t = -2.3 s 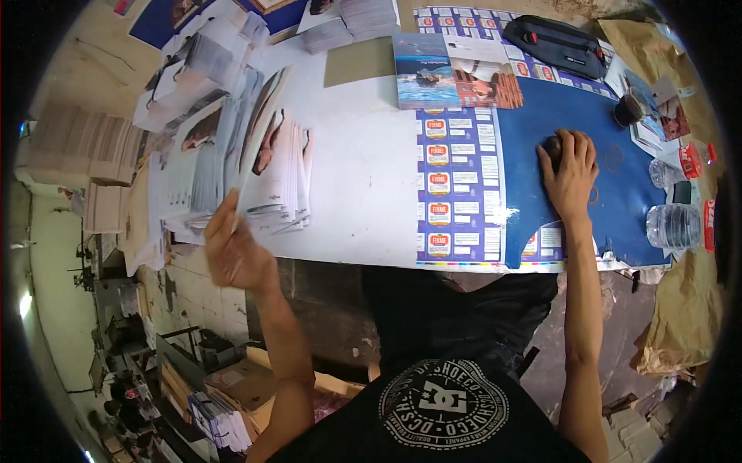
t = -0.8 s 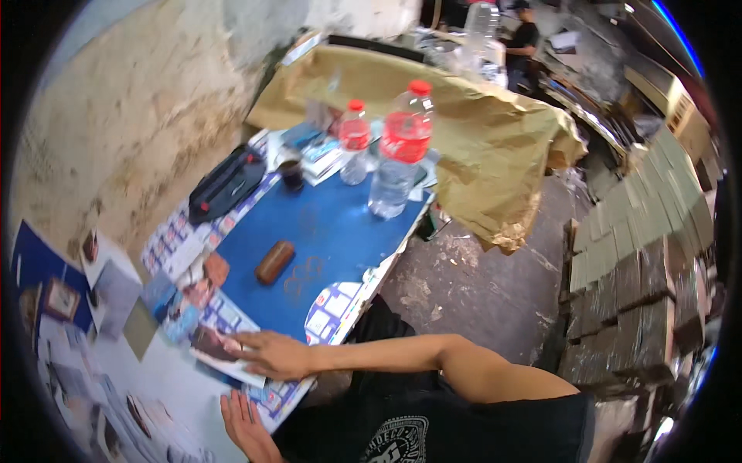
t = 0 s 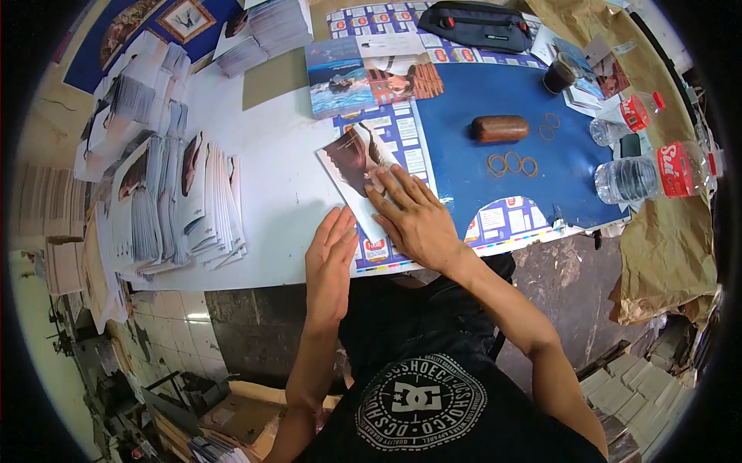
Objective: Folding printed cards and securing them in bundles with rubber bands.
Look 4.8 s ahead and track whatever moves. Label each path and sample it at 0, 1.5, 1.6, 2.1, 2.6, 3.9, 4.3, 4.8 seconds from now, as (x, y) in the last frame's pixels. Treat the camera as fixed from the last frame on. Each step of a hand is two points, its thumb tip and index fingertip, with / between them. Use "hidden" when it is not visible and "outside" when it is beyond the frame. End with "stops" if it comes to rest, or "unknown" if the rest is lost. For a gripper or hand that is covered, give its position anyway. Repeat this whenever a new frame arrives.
brown wooden pressing block: (500, 128) (500, 128) (500, 128) (446, 175) (357, 120) (391, 129) (478, 133) (486, 133)
printed card: (366, 179) (369, 177) (368, 177) (374, 177) (376, 180) (357, 219) (152, 198) (194, 190)
left hand: (345, 228)/(340, 206) (370, 222)/(364, 194) (369, 221)/(365, 196) (369, 224)/(365, 199) (374, 224)/(369, 199) (393, 273)/(389, 261) (144, 292)/(141, 283) (316, 124)/(289, 82)
right hand: (380, 213)/(373, 183) (382, 218)/(370, 191) (398, 206)/(389, 178) (431, 181)/(442, 157) (348, 134)/(358, 109) (377, 140)/(387, 117) (464, 132)/(478, 113) (464, 131)/(485, 109)

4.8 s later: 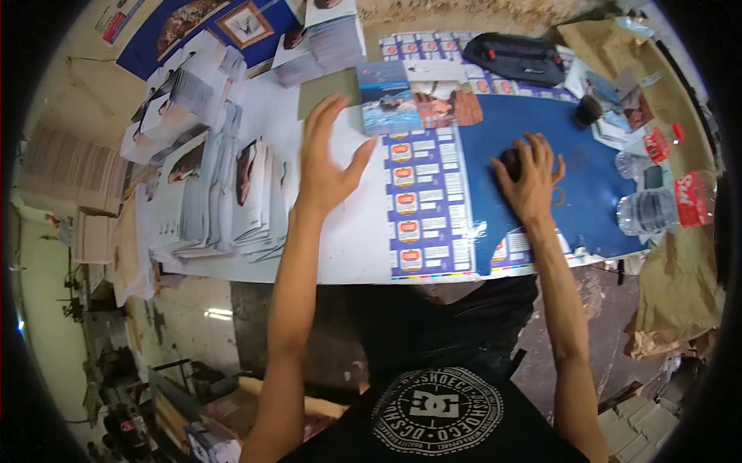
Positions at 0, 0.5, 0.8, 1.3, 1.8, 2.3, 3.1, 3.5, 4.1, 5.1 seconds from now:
brown wooden pressing block: (516, 162) (524, 159) (524, 159) (524, 159) (524, 159) (524, 159) (433, 228) (411, 160) (450, 210) (520, 166)
printed card: (415, 96) (421, 184) (418, 216) (408, 207) (405, 212) (403, 209) (407, 207) (410, 213) (408, 213) (223, 192)
left hand: (363, 143)/(341, 104) (378, 234)/(382, 214) (366, 255)/(348, 225) (372, 233)/(366, 216) (374, 237)/(367, 218) (397, 239)/(397, 214) (398, 241)/(398, 215) (400, 239)/(399, 215) (452, 283)/(445, 249) (219, 244)/(208, 238)
right hand: (496, 159)/(515, 139) (506, 209)/(463, 213) (496, 197)/(461, 201) (428, 219)/(424, 186) (426, 222)/(423, 192) unknown

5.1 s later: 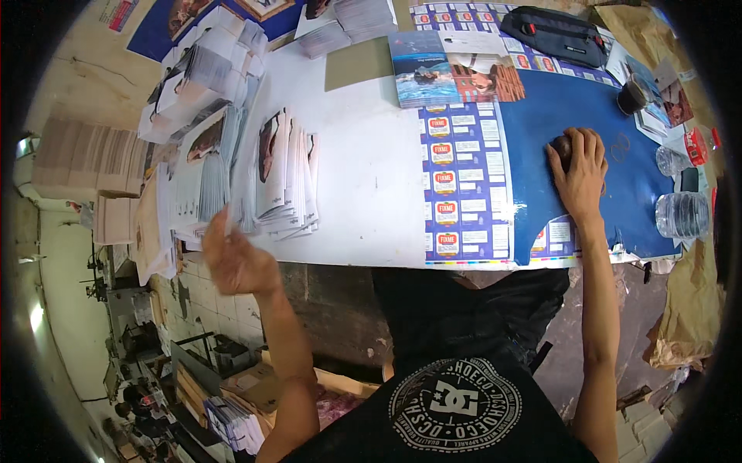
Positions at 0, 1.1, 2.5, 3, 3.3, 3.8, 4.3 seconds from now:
brown wooden pressing block: (566, 149) (577, 148) (577, 148) (566, 148) (502, 218) (446, 131) (535, 217)
printed card: (246, 162) (276, 152) stops
printed card: (452, 69) (464, 202) (448, 191) (449, 189) (450, 190) (453, 199) (448, 188)
left hand: (240, 218)/(229, 212) (417, 246)/(406, 212) (443, 223)/(438, 192) (449, 226)/(446, 200) (449, 228)/(445, 203) (450, 226)/(446, 201) (494, 248)/(489, 208)
right hand: (552, 147)/(569, 127) (577, 193)/(521, 187) (461, 219)/(454, 186) (546, 151)/(563, 126) (490, 219)/(497, 192) (436, 147)/(438, 123) (513, 229)/(524, 205)

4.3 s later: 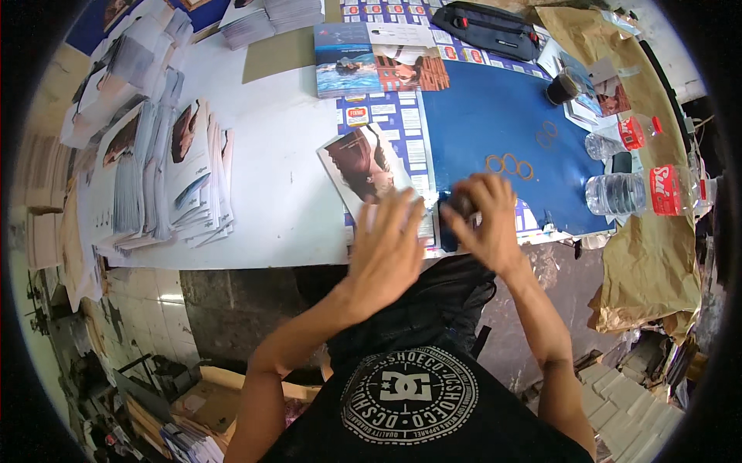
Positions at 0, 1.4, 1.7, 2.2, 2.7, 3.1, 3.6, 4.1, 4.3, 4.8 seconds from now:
brown wooden pressing block: (465, 204) (502, 151) (502, 152) (515, 132) (515, 132) (515, 132) (515, 132) (515, 132) (515, 132) (491, 132)
printed card: (370, 179) (179, 153) (180, 154) (179, 160) stops
printed card: (378, 58) (378, 58) (378, 58) (372, 61) (395, 195) (376, 187) (372, 188) (372, 187) (372, 185) (377, 184)
left hand: (422, 238)/(414, 198) (219, 168)/(198, 161) (207, 165)/(184, 151) (338, 106)/(329, 72) (338, 246)/(311, 204) (344, 220)/(330, 193) (349, 223)/(333, 195) (359, 220)/(339, 183) (373, 223)/(371, 194) (374, 224)/(372, 196)
right hand: (440, 218)/(450, 193) (485, 158)/(496, 133) (480, 161)/(495, 134) (485, 176)/(508, 149) (499, 181)/(444, 178) (393, 203)/(387, 166) (389, 206)/(384, 167) (389, 206)/(382, 169) (388, 208)/(385, 169) (478, 137)/(489, 111)

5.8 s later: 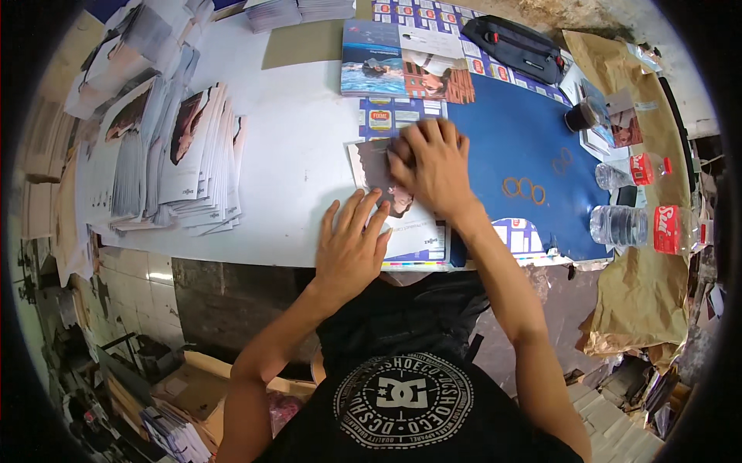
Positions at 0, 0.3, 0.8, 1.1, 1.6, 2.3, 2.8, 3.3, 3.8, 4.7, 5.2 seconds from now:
brown wooden pressing block: (409, 148) (450, 255) (398, 128) (497, 156) (528, 173) (537, 173) stops
printed card: (393, 197) (391, 194) (389, 204) (327, 196) (188, 144) stops
printed card: (405, 61) (405, 61) (405, 61) (405, 61) (405, 61) (410, 192) (377, 185) (381, 180) stops
left hand: (386, 233)/(386, 204) (404, 243)/(408, 209) (414, 275)/(422, 247) (296, 249)/(297, 252) (274, 162)/(260, 131) (358, 244)/(357, 215) (340, 215)/(332, 191) (347, 203)/(336, 180) (351, 199)/(338, 176) (360, 202)/(344, 173) (375, 217)/(376, 187)
right hand: (394, 152)/(407, 132) (432, 259)/(443, 236) (379, 133)/(392, 114) (477, 152)/(493, 135) (509, 168)/(532, 150) (519, 200)/(466, 184) (381, 220)/(379, 187) (391, 216)/(387, 181) unknown

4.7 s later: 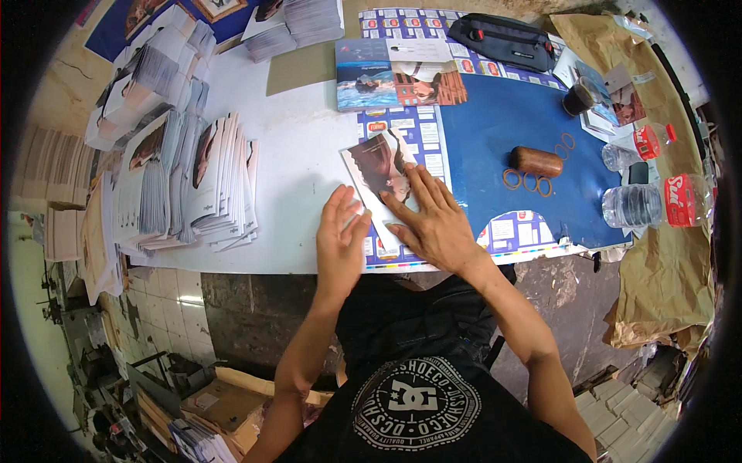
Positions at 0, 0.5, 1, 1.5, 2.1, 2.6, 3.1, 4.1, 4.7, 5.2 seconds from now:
brown wooden pressing block: (537, 161) (537, 161) (486, 177) (382, 128) (489, 186) (421, 136) (490, 149) (506, 149) stops
printed card: (387, 186) (387, 186) (391, 187) (394, 188) (393, 189) (385, 216) (397, 233) (202, 178) stops
printed card: (397, 74) (397, 74) (397, 74) (397, 74) (397, 74) (397, 74) (397, 74) (393, 96) (382, 201) (382, 198)
left hand: (364, 210)/(349, 185) (384, 224)/(381, 195) unknown
right hand: (394, 223)/(386, 190) (415, 215)/(411, 179) (472, 177)/(482, 165) (369, 141)/(381, 119) (464, 198)/(480, 177) (405, 142)/(416, 122) (478, 151)/(491, 130) (464, 203)/(458, 183) (405, 203)/(409, 167) (396, 208)/(398, 167)

